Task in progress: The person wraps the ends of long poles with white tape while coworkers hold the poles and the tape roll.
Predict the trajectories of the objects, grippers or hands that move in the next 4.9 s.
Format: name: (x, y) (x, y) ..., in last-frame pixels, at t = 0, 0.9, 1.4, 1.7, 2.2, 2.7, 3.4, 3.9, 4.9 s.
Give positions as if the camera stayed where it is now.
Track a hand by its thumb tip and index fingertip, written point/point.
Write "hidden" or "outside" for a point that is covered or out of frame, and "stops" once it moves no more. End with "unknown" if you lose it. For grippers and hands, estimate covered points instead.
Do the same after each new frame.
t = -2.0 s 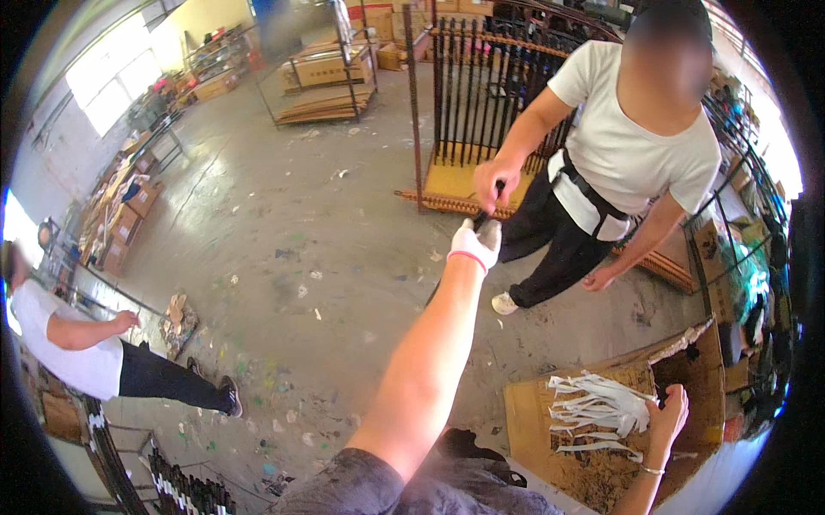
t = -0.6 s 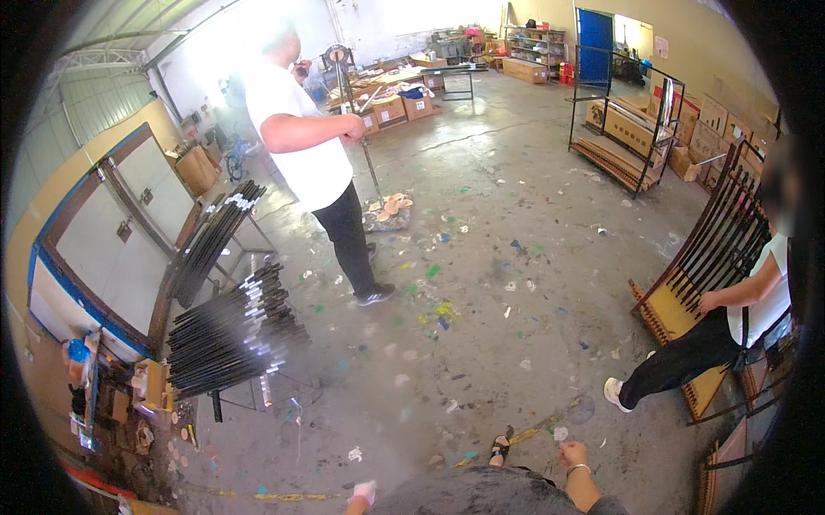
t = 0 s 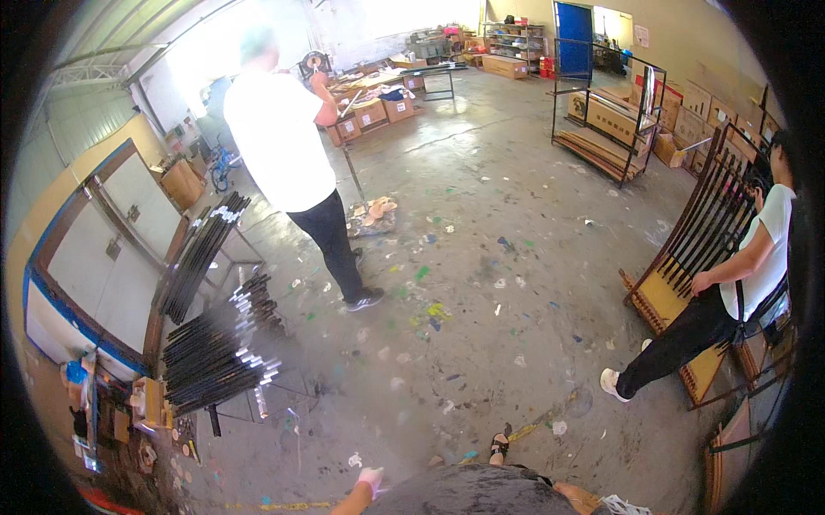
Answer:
left hand: (385, 470)/(382, 470) (391, 464)/(392, 467) (394, 453)/(394, 454) (394, 454)/(394, 456) (395, 460)/(395, 462) (397, 459)/(395, 461) (397, 459)/(394, 461) (399, 459)/(397, 460) (359, 257)/(340, 233)
right hand: (553, 481)/(554, 485) (558, 469)/(557, 472) (558, 467)/(557, 470) (557, 469)/(557, 472) (559, 472)/(558, 474) (560, 472)/(559, 474) (559, 475)/(559, 476) (560, 474)/(559, 475) (570, 452)/(569, 454)

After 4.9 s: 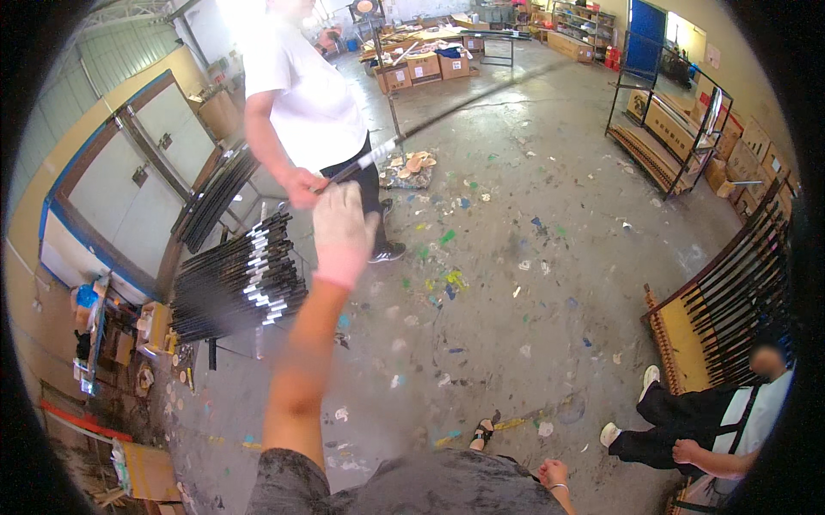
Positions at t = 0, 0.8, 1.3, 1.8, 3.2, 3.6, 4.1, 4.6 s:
long black pole: (419, 127) (533, 179) (593, 217) (603, 229) (597, 259) (571, 228) (564, 219) (591, 231)
white tape strip: (378, 153) (497, 237) (539, 271) (546, 279) (612, 368) (621, 361) (630, 369) (640, 380)
left hand: (372, 218)/(354, 190) (486, 298)/(491, 287) (519, 334)/(524, 317) (527, 344)/(536, 331) (522, 384)/(519, 378) (523, 358)/(528, 353) (537, 337)/(534, 326) (541, 334)/(543, 324)
right hand: (546, 460)/(545, 462) (533, 360)/(539, 347) (538, 344)/(547, 326) (545, 349)/(551, 338) (709, 410)/(707, 415) (707, 434)/(705, 440) (719, 460)/(718, 463) unknown

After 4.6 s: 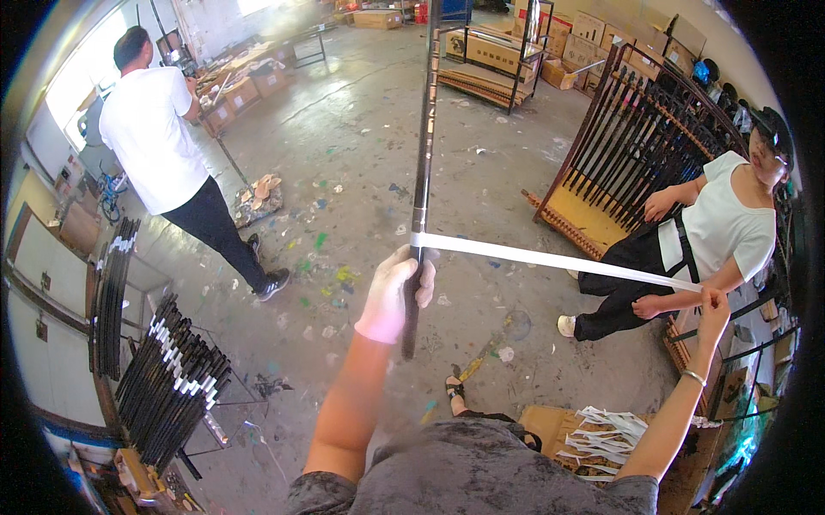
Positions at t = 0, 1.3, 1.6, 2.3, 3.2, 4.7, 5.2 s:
long black pole: (425, 154) (402, 250) (536, 268) (596, 250) hidden hidden hidden
white tape strip: (557, 261) (572, 379) (612, 435) (615, 442) hidden hidden hidden
left hand: (427, 264)/(425, 257) (421, 262)/(424, 271) (533, 259)/(529, 261) (612, 229)/(623, 240) (315, 352)/(302, 344) (401, 275)/(400, 267) (411, 281)/(407, 272)
right hand: (708, 290)/(707, 293) (661, 420)/(664, 425) (658, 454)/(662, 459) (659, 463)/(685, 447) (500, 363)/(505, 347) (407, 269)/(408, 259) (422, 273)/(427, 272)

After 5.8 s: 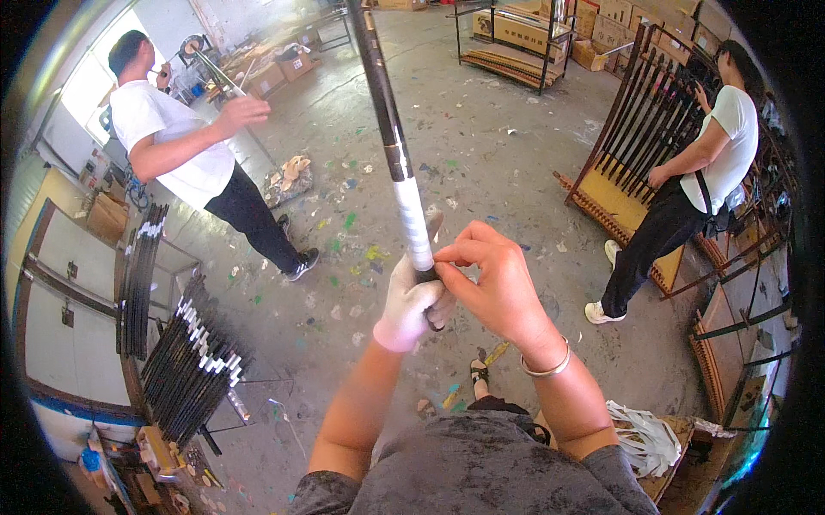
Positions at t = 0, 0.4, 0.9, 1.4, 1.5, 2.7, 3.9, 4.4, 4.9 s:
long black pole: (393, 139) (415, 130) (416, 125) (448, 128) (428, 125) (440, 130) (441, 163) (475, 236) (614, 250)
white tape strip: (414, 224) (429, 225) (432, 225) (561, 218) (559, 219) (606, 235) (590, 270) (619, 430) (638, 435)
left hand: (441, 290)/(435, 224) (445, 270)/(441, 247) (456, 270)/(446, 261) (456, 290)/(453, 285) (452, 282)/(453, 277) (469, 241)/(470, 232) (452, 228)/(448, 234) (496, 242)/(499, 246) (615, 238)/(623, 236)
right hand: (448, 269)/(443, 258) (459, 274)/(457, 268) (438, 280)/(455, 249) (684, 225)/(689, 242) (680, 238)/(686, 253) (763, 277)/(762, 290) (723, 341)/(727, 347) (644, 465)/(651, 469) (661, 475)/(680, 473)

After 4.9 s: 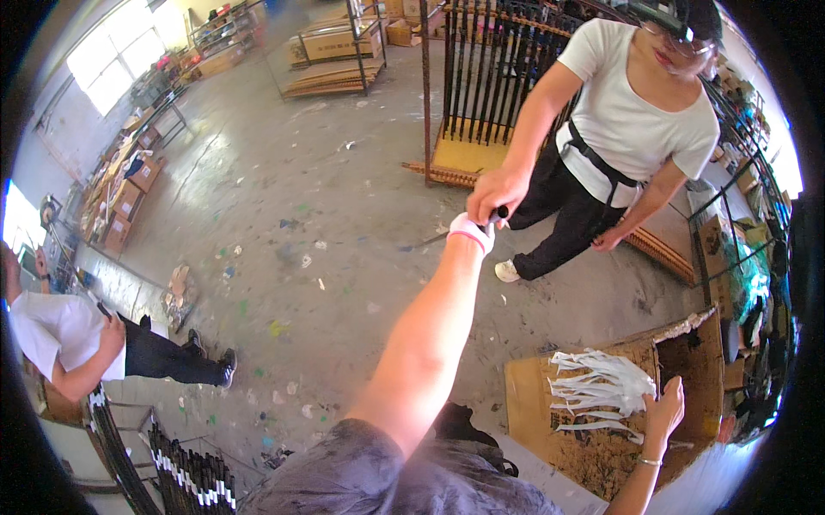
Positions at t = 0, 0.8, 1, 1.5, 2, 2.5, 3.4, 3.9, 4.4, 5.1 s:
long black pole: hidden hidden (131, 289) (158, 240) (187, 229) (182, 260) (193, 270) (192, 272) (233, 262) (428, 245)
white tape strip: hidden hidden (140, 334) (189, 284) (253, 279) (266, 304) (407, 245) (410, 245) (412, 283) (594, 376)
left hand: (469, 213)/(477, 205) (191, 333)/(166, 323) (134, 378)/(113, 372) (175, 343)/(178, 346) (243, 353)/(235, 343) (263, 373)/(256, 358) (256, 368)/(261, 355) (247, 348)/(258, 341) (285, 326)/(282, 326) (434, 242)/(431, 243)
right hand: (650, 401)/(670, 390) (540, 325)/(545, 302) (503, 345)/(502, 325) (318, 345)/(315, 333) (236, 345)/(236, 343) (260, 381)/(263, 354) (595, 173)/(599, 180) (621, 184)/(626, 193) (553, 264)/(561, 265) (655, 392)/(667, 390)

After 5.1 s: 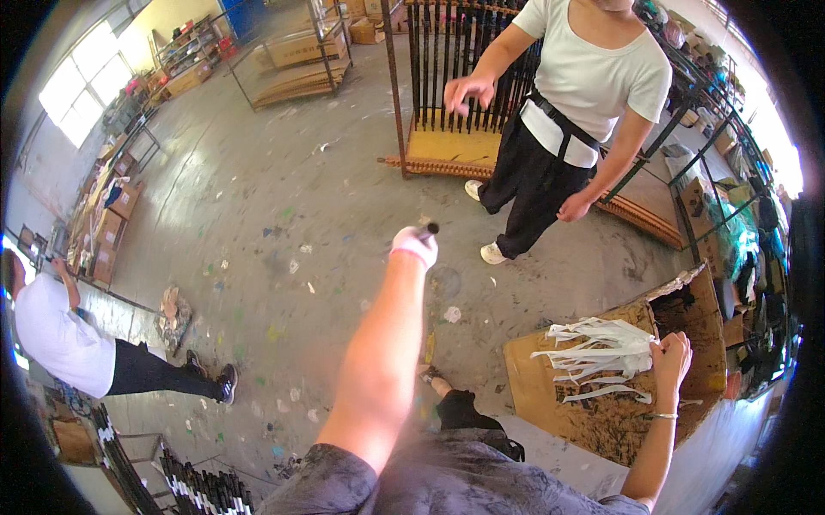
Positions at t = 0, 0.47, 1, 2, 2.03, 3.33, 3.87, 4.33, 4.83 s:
long black pole: (423, 234) (491, 205) (439, 169) hidden hidden hidden hidden hidden hidden
long black pole: hidden hidden hidden hidden hidden hidden (110, 304) (139, 254) (166, 268)
left hand: (428, 231)/(426, 232) (478, 189)/(484, 188) (412, 227)/(419, 234) (337, 438)/(335, 429) (338, 437)/(335, 427) (216, 406)/(198, 403) (126, 386)/(107, 384) (154, 358)/(144, 358) (214, 378)/(250, 387)
right hand: (658, 361)/(669, 357) (657, 363)/(674, 350) (623, 317)/(633, 294) (451, 338)/(454, 323) (452, 339)/(455, 324) (462, 340)/(465, 325) (465, 334)/(466, 321) (449, 332)/(449, 318) (244, 356)/(233, 349)

